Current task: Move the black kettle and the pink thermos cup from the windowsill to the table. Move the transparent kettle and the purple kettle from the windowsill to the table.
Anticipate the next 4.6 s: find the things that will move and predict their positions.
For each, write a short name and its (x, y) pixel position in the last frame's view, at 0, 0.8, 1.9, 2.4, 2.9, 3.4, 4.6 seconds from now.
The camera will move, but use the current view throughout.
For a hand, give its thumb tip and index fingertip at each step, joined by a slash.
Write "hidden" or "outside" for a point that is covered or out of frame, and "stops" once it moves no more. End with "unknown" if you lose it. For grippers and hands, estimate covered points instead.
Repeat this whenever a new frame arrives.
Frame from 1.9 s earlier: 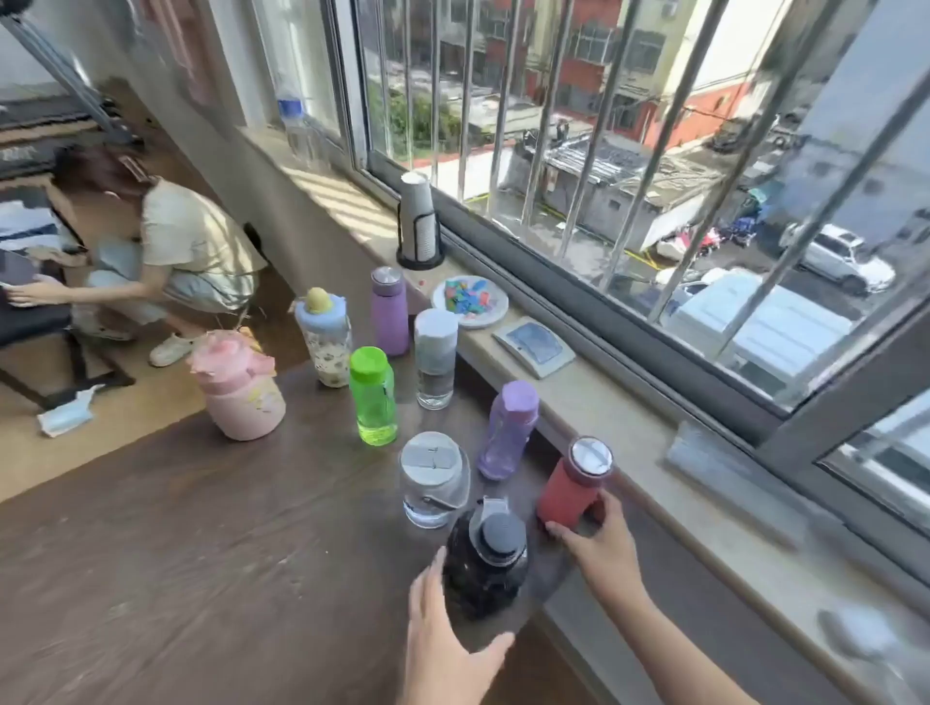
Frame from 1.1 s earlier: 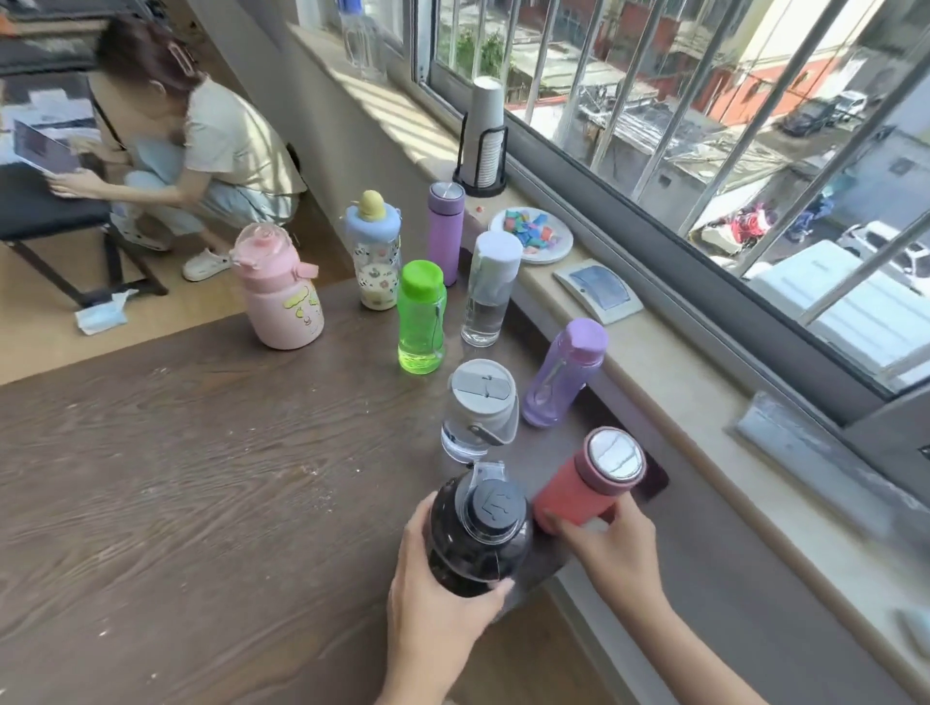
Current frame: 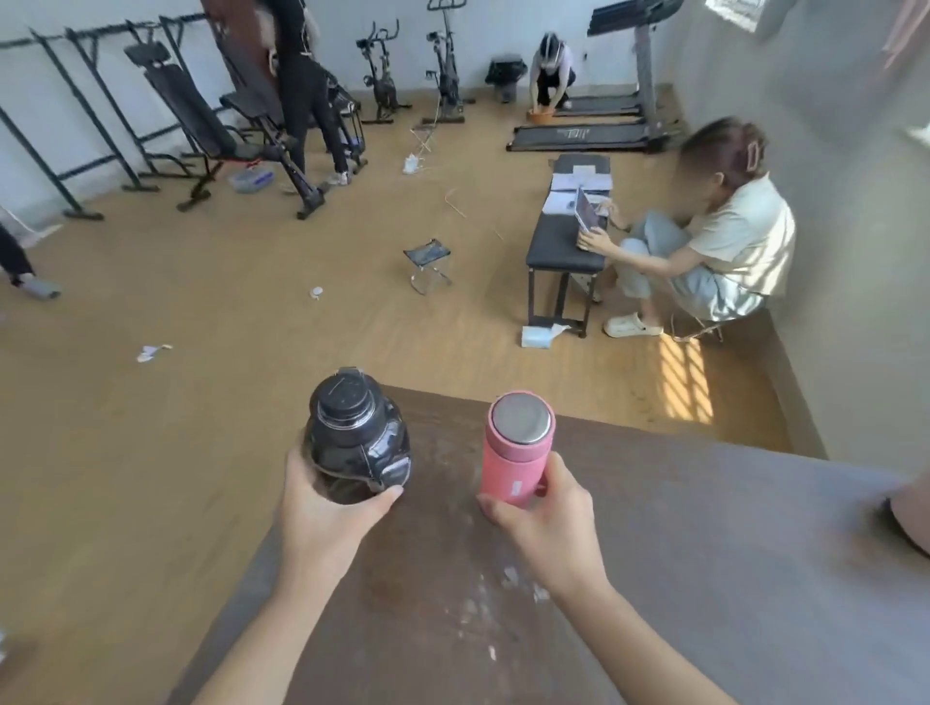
black water jug: (356, 439) (366, 386) hidden hidden hidden (368, 385) (368, 385)
pink thermos cup: (516, 449) (475, 394) hidden hidden (470, 405) stops
clear bottle with grey lid and handle: outside outside outside outside outside (540, 639) (301, 486)
translucent purple bottle: outside outside outside outside outside (716, 656) (433, 501)
left hand: (402, 498)/(334, 433) (398, 428)/(347, 377) outside outside outside (566, 694)/(499, 595) (349, 524)/(311, 484)
right hand: (486, 506)/(514, 480) (446, 434)/(479, 420) outside outside outside (654, 697)/(692, 679) (418, 545)/(458, 516)

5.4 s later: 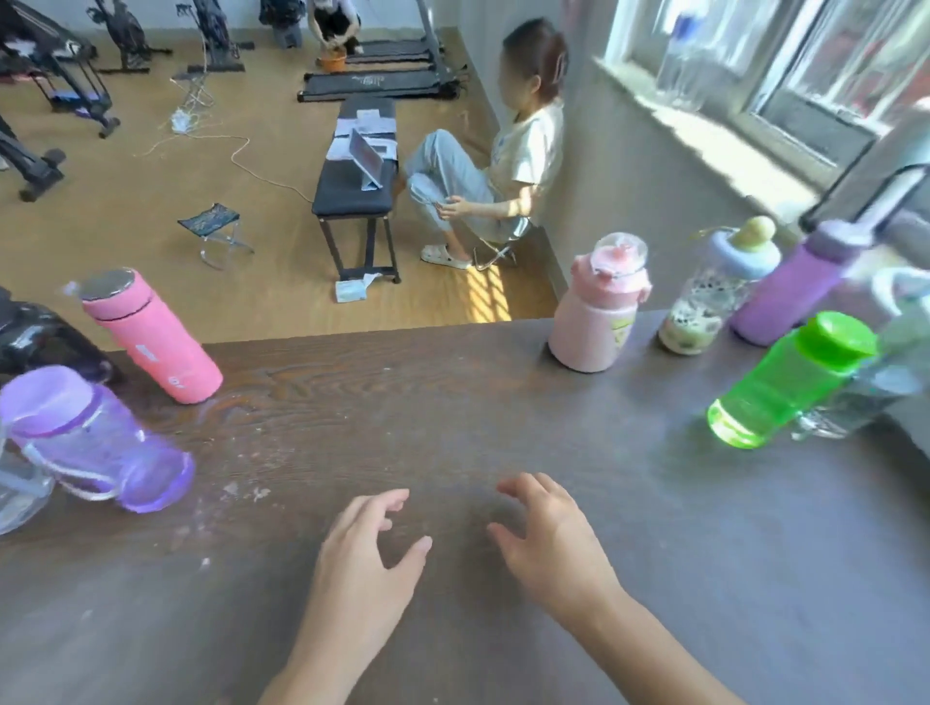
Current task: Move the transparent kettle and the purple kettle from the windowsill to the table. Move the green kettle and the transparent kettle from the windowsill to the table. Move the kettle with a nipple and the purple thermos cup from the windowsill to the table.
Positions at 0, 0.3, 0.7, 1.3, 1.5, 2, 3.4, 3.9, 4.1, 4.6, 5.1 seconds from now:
green bottle: (789, 381) (789, 381) (789, 381) (763, 377) (661, 404) (116, 568) outside stops
clear bottle with white cap: (872, 385) (872, 385) (872, 385) (870, 381) (803, 404) (357, 489) (61, 594) stops
left hand: (427, 542)/(415, 495) (644, 501)/(625, 452) (794, 449)/(748, 394) (767, 441)/(727, 395) (666, 472)/(635, 424) (203, 620)/(160, 593) outside (431, 561)/(424, 524) (576, 474)/(565, 444) (711, 358)/(679, 336) (739, 334)/(689, 316)
right hand: (494, 519)/(500, 482) (717, 518)/(718, 491) (846, 443)/(872, 433) (813, 430)/(841, 414) (750, 465)/(779, 438) (324, 588)/(362, 522) (141, 661)/(156, 589) (540, 527)/(539, 505) (648, 484)/(644, 471) (785, 374)/(791, 362) (768, 322)/(793, 312)

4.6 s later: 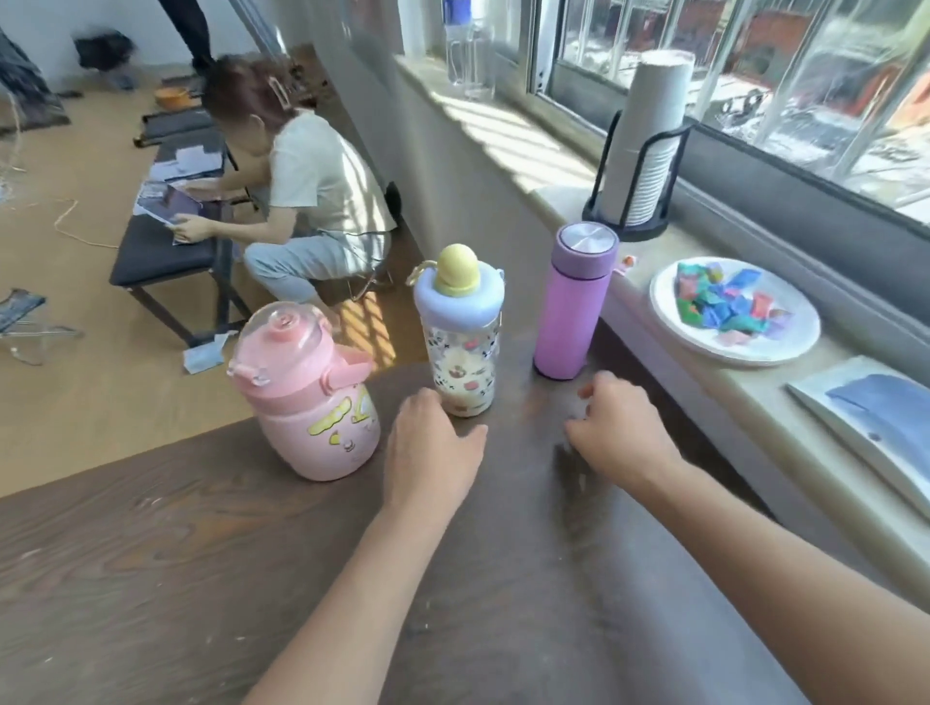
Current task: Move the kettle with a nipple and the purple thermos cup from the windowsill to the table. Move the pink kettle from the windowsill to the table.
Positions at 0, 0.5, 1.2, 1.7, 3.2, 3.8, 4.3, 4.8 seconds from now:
patterned bottle with yellow nipple cap: (461, 331) (459, 328) (194, 628) outside hidden hidden hidden hidden
purple thermos cup: (574, 301) (573, 298) (353, 587) outside hidden hidden hidden hidden
left hand: (482, 424)/(447, 398) (505, 387)/(449, 371) outside/(187, 684) unknown
right hand: (576, 423)/(586, 401) (548, 357)/(577, 336) (333, 692)/(379, 629) outside unknown

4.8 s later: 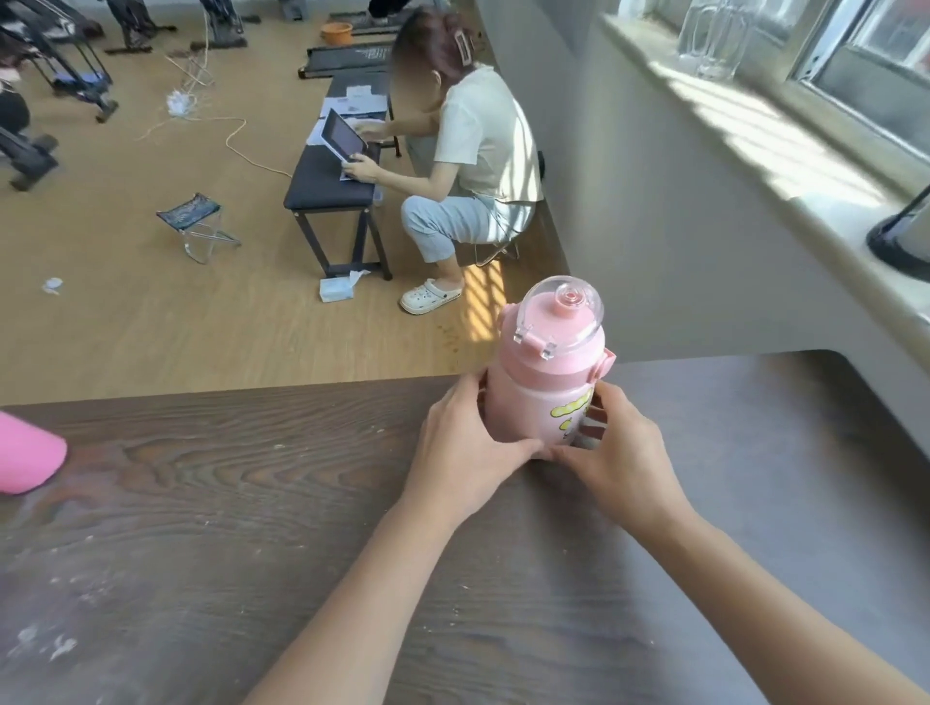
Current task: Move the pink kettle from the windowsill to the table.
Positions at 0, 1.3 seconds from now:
wide pink kettle with clear dome lid: (546, 368) (137, 429)
left hand: (552, 447)/(502, 373) (137, 517)/(101, 450)
right hand: (536, 455)/(568, 394) (146, 517)/(192, 430)

